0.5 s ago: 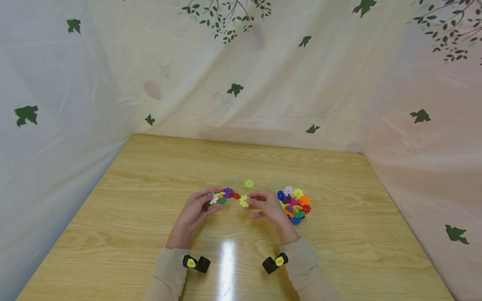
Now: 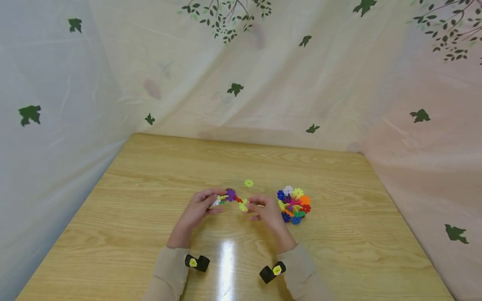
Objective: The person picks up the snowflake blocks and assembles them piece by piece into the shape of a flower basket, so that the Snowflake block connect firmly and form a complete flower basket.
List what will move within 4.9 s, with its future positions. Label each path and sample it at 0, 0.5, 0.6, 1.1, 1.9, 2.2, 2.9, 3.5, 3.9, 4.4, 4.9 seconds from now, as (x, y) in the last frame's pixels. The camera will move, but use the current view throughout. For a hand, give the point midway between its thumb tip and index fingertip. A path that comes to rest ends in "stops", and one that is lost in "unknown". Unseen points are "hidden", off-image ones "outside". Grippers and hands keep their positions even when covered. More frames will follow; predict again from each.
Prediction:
curved chain of snowflake blocks (basket handle): (230, 196) (230, 200) (230, 199) (233, 194) (231, 195) (228, 194) (216, 192) (204, 190) (218, 187) (234, 182) (234, 180)
yellow snowflake block: (244, 205) (241, 212) (240, 212) (241, 209) (240, 208) (236, 208) (225, 204) (214, 202) (231, 197) (250, 187) (252, 183)
green snowflake block: (222, 201) (222, 201) (222, 201) (222, 201) (222, 201) (222, 201) (222, 201) (226, 204) (238, 211) (225, 212) (223, 210)
left hand: (222, 194) (223, 195) (224, 192) (219, 191) (217, 192) (215, 192) (201, 189) (190, 189) (204, 188) (221, 189) (224, 189)
right hand: (247, 203) (245, 210) (245, 210) (246, 207) (244, 206) (240, 207) (232, 202) (226, 205) (235, 215) (224, 212) (222, 211)

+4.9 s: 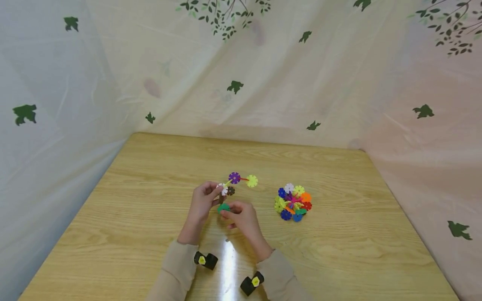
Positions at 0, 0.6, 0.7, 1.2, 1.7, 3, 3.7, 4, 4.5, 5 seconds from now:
curved chain of snowflake blocks (basket handle): (234, 178) (234, 180) (233, 180) (224, 176) (212, 173) (220, 170) (218, 167) (218, 168) (219, 170) (223, 169)
yellow snowflake block: (252, 181) (252, 182) (251, 182) (241, 174) (229, 170) (236, 167) (233, 164) (233, 165) (234, 166) (238, 171)
green snowflake block: (224, 208) (224, 209) (224, 208) (221, 206) (208, 205) (219, 201) (219, 199) (221, 199) (223, 201) (212, 198)
brown snowflake block: (230, 191) (230, 191) (230, 191) (230, 191) (230, 190) (228, 206) (227, 207) (228, 207) (230, 207) (212, 208)
left hand: (224, 187) (223, 191) (223, 192) (217, 190) (205, 187) (214, 183) (214, 182) (214, 184) (216, 185) (212, 179)
right hand: (223, 209) (223, 209) (223, 209) (222, 207) (229, 192) (228, 207) (227, 209) (226, 209) (228, 208) (249, 184)

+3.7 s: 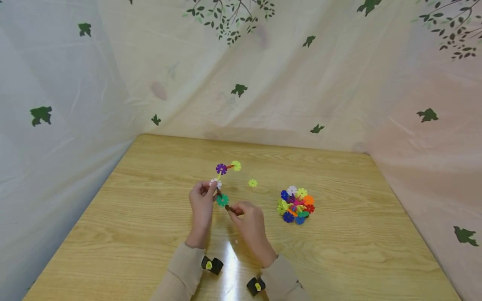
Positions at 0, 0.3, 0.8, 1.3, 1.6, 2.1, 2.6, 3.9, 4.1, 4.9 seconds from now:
curved chain of snowflake blocks (basket handle): (221, 169) (221, 169) (223, 171) (226, 170) (227, 171) (232, 174) (236, 178) (246, 183) (250, 184) (251, 175)
yellow snowflake block: (236, 166) (236, 166) (237, 168) (241, 173) (243, 178) (248, 181) (250, 189) (257, 197) (262, 196) (266, 187)
green snowflake block: (222, 200) (224, 200) (226, 202) (215, 199) (210, 197) (211, 198) (210, 199) (217, 198) (221, 198) (226, 195)
brown snowflake block: (230, 208) (230, 208) (233, 208) (215, 208) (209, 207) (209, 208) (207, 210) (210, 205) (215, 206) (220, 205)
yellow snowflake block: (252, 183) (252, 183) (252, 183) (252, 183) (250, 183) (243, 201) (244, 206) (242, 216) (232, 216) (223, 216)
left hand: (217, 184) (218, 185) (219, 186) (216, 181) (215, 178) (217, 177) (220, 179) (231, 179) (233, 179) (236, 175)
right hand: (229, 211) (229, 210) (230, 209) (251, 186) (256, 184) (245, 201) (245, 206) (241, 215) (231, 214) (224, 214)

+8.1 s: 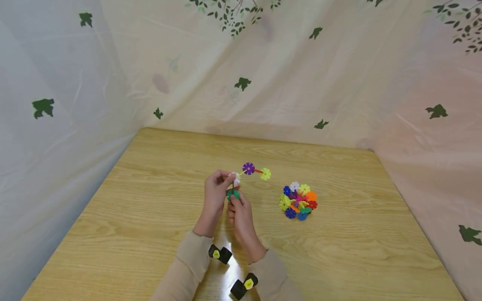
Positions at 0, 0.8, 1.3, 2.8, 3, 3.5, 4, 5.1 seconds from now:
curved chain of snowflake blocks (basket handle): (249, 169) (252, 169) (247, 169) (239, 189) (237, 198) (234, 213) (242, 213) (237, 200)
yellow snowflake block: (265, 174) (268, 176) (264, 176) (256, 193) (254, 201) (249, 216) (251, 217) (251, 201)
green snowflake block: (233, 195) (233, 195) (228, 195) (222, 216) (220, 225) (216, 241) (217, 241) (224, 242)
brown snowflake block: hidden hidden (239, 202) (267, 201) (265, 207) (262, 212) (262, 217) (261, 207)
left hand: (235, 176) (237, 175) (233, 175) (231, 196) (231, 205) (242, 211) (252, 218) (253, 202)
right hand: (230, 197) (229, 198) (231, 202) (259, 200) (259, 208) (258, 215) (259, 220) (259, 208)

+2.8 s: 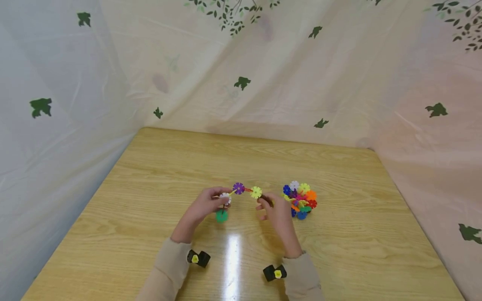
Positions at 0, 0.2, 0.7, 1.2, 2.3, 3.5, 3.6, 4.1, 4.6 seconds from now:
curved chain of snowflake blocks (basket handle): (239, 188) (237, 197) (234, 213) (242, 213) (237, 199) (236, 200) (235, 199) (236, 199) (238, 197)
yellow snowflake block: (256, 192) (254, 200) (249, 215) (251, 216) (251, 200) (248, 199) (247, 199) (250, 199) (252, 198)
green snowflake block: (221, 216) (220, 224) (216, 240) (217, 240) (224, 242) (226, 242) (225, 241) (223, 240) (222, 232)
brown snowflake block: (267, 200) (264, 206) (262, 211) (262, 216) (261, 206) stops
left hand: (231, 195) (231, 205) (241, 210) (252, 217) (252, 202) (249, 201) (249, 201) (252, 201) (253, 199)
right hand: (259, 199) (259, 208) (258, 215) (259, 219) (258, 207) stops

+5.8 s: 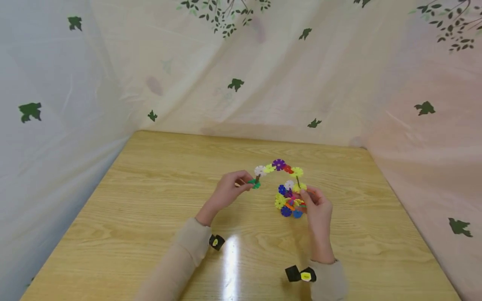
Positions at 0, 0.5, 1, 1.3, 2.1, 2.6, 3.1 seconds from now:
curved chain of snowflake blocks (basket handle): (279, 165) (294, 172) (248, 177) (244, 179) (239, 186) stops
yellow snowflake block: (297, 172) (310, 180) (264, 183) (259, 185) (255, 192) stops
green snowflake block: (255, 183) (270, 186) (225, 192) (221, 193) (214, 194) (215, 196) (215, 199)
brown snowflake block: (298, 181) (309, 188) (265, 191) (261, 192) (256, 197) stops
yellow snowflake block: (300, 188) (308, 193) (267, 195) (262, 196) (257, 201) stops
multicolored snowflake block basket body: (292, 200) (292, 200) (246, 205) (240, 206) (235, 208) stops
left hand: (255, 186) (269, 187) (228, 192) (223, 194) (214, 195) (214, 198) (215, 200)
right hand: (301, 189) (310, 193) (269, 195) (264, 196) (258, 199) stops

